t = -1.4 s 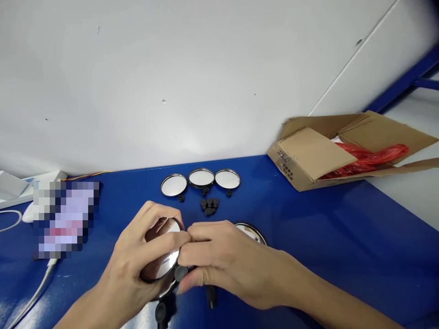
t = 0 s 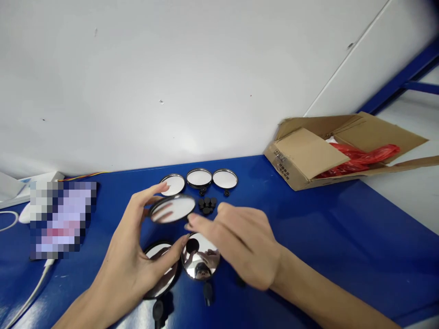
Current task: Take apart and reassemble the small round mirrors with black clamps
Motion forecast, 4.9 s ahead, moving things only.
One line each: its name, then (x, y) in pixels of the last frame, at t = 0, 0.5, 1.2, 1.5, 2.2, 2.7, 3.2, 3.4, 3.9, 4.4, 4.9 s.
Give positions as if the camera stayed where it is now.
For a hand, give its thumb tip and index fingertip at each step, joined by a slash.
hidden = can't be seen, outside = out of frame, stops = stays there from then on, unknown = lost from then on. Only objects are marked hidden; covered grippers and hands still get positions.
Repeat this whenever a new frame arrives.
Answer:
round mirror with black rim: (172, 209) (224, 178) stops
small black clamp: hidden (219, 180) hidden hidden (226, 186) (228, 201) hidden hidden hidden hidden (222, 204)
left hand: (179, 230)/(167, 186) (179, 227)/(163, 184) (178, 225)/(165, 186) (178, 225)/(165, 187) (177, 224)/(165, 187) (178, 226)/(168, 190) (180, 229)/(173, 195) (180, 230)/(174, 195) (182, 231)/(176, 197) stops
right hand: (205, 231)/(192, 222) (234, 176)/(236, 188) (231, 191)/(231, 191) (227, 187)/(227, 186) (222, 187)/(214, 185) (223, 203)/(224, 205) (223, 209)/(223, 208) (224, 205)/(225, 210) (221, 199)/(227, 208) (225, 204)/(226, 207) (226, 199)/(222, 202)

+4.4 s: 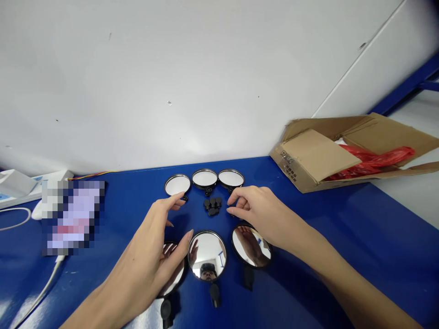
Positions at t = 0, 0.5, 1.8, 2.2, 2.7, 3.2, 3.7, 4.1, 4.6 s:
round mirror with black rim: (252, 246) (252, 246) (252, 246) (252, 246) (252, 246) (248, 250) (251, 222) (190, 257) (169, 214)
small black clamp: (248, 276) (248, 276) (248, 276) (248, 276) (248, 276) (259, 288) (235, 272) (215, 258) (188, 238)
left hand: (188, 231)/(184, 198) (188, 231)/(185, 198) (188, 233)/(187, 199) (190, 234)/(189, 201) (186, 234)/(190, 203) (186, 229)/(192, 203) (186, 227)/(190, 204) (197, 250)/(205, 215) (176, 211)/(175, 203)
right hand: (231, 205)/(232, 208) (231, 200)/(227, 203) (229, 195)/(234, 205) (244, 262)/(242, 226) (252, 301)/(237, 232) (248, 257)/(240, 243) (235, 223)/(238, 229) (186, 267)/(168, 242) (190, 231)/(201, 213)

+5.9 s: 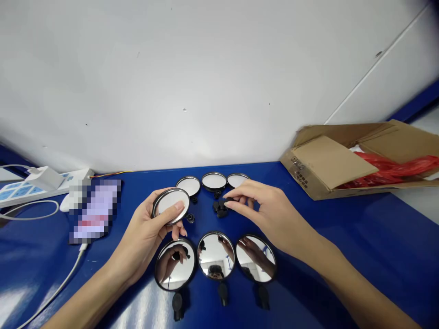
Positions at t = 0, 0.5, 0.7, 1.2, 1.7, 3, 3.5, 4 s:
round mirror with black rim: (171, 206) (173, 208) (174, 209) (174, 210) (175, 210) (175, 211) (188, 214) (189, 216)
small black clamp: (224, 202) (235, 216) (234, 215) (234, 215) (233, 212) (231, 213) hidden hidden
left hand: (188, 201)/(180, 195) (190, 204)/(181, 195) (190, 204)/(182, 196) (191, 207)/(182, 195) (190, 205)/(182, 196) (190, 206)/(183, 197) (196, 213)/(190, 192) (196, 213)/(187, 191)
right hand: (228, 201)/(224, 203) (235, 218)/(238, 221) (238, 217)/(239, 218) (243, 216)/(244, 216) (243, 214)/(245, 214) (241, 213)/(247, 222) (213, 231)/(216, 225) (206, 238)/(205, 237)

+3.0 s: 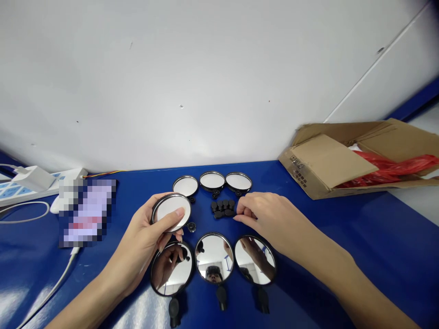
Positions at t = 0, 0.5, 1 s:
round mirror with black rim: (171, 213) (186, 216) (186, 218)
left hand: (188, 207)/(180, 198) (194, 215)/(187, 192) (194, 215)/(185, 191)
right hand: (240, 213)/(246, 222) (212, 233)/(214, 227) (204, 241)/(204, 240)

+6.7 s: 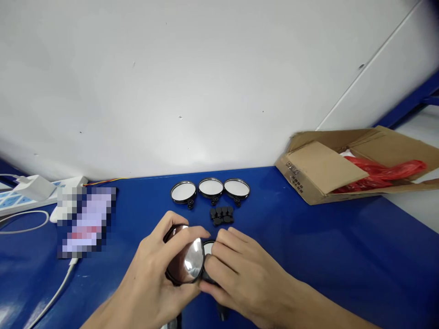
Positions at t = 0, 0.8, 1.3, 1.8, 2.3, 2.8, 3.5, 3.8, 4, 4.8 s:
round mirror with black rim: (185, 256) (176, 242) (177, 242) (178, 243) (179, 240) (189, 227) (238, 185) stops
round mirror with black rim: hidden (173, 285) (173, 285) (173, 285) (173, 285) (173, 285) (173, 285) (171, 279) (170, 278) (183, 243)
small black clamp: (206, 273) (234, 202) (221, 214) (221, 214) stops
small black clamp: (173, 322) (173, 322) (173, 322) (173, 322) (173, 322) (173, 322) (173, 322) (173, 321) (173, 319) (200, 263)
left hand: (191, 265)/(208, 236) (180, 251)/(199, 230) (178, 250)/(200, 230) (179, 252)/(202, 233) (182, 242)/(193, 214) (186, 240)/(189, 199) (160, 302)/(197, 245) (149, 313)/(191, 266) (151, 305)/(188, 262) (181, 257)/(196, 218)
right hand: (199, 279)/(214, 277) (231, 204)/(226, 197) (220, 213)/(217, 214) (217, 215)/(213, 212) (199, 268)/(202, 251) (210, 240)/(214, 239) (237, 193)/(248, 204) (235, 194)/(248, 205) (237, 192)/(252, 205) (196, 272)/(209, 262)

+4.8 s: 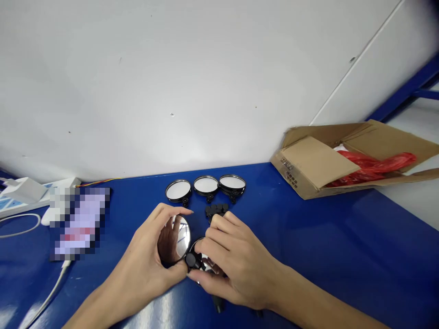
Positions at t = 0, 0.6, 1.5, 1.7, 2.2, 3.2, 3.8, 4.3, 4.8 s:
round mirror with black rim: (174, 241) (179, 253) (180, 248) (182, 253) (176, 256) (173, 247) (178, 250) stops
small black clamp: (193, 261) (194, 280) (197, 269) (198, 271) (203, 276) (237, 200) (232, 201) (228, 206) (227, 206)
left hand: (175, 255)/(190, 216) (177, 275)/(198, 243) (198, 271)/(192, 236) (194, 266)/(193, 244) (181, 277)/(186, 254) (178, 256)/(189, 230) (181, 259)/(193, 231) (183, 259)/(193, 233) (183, 259)/(194, 235)
right hand: (189, 270)/(202, 260) (190, 284)/(209, 289) (191, 273)/(210, 274) (195, 273)/(211, 280) (195, 279)/(211, 286) (226, 197)/(230, 207) (226, 202)/(226, 198) (226, 207)/(224, 204) (231, 206)/(220, 203)

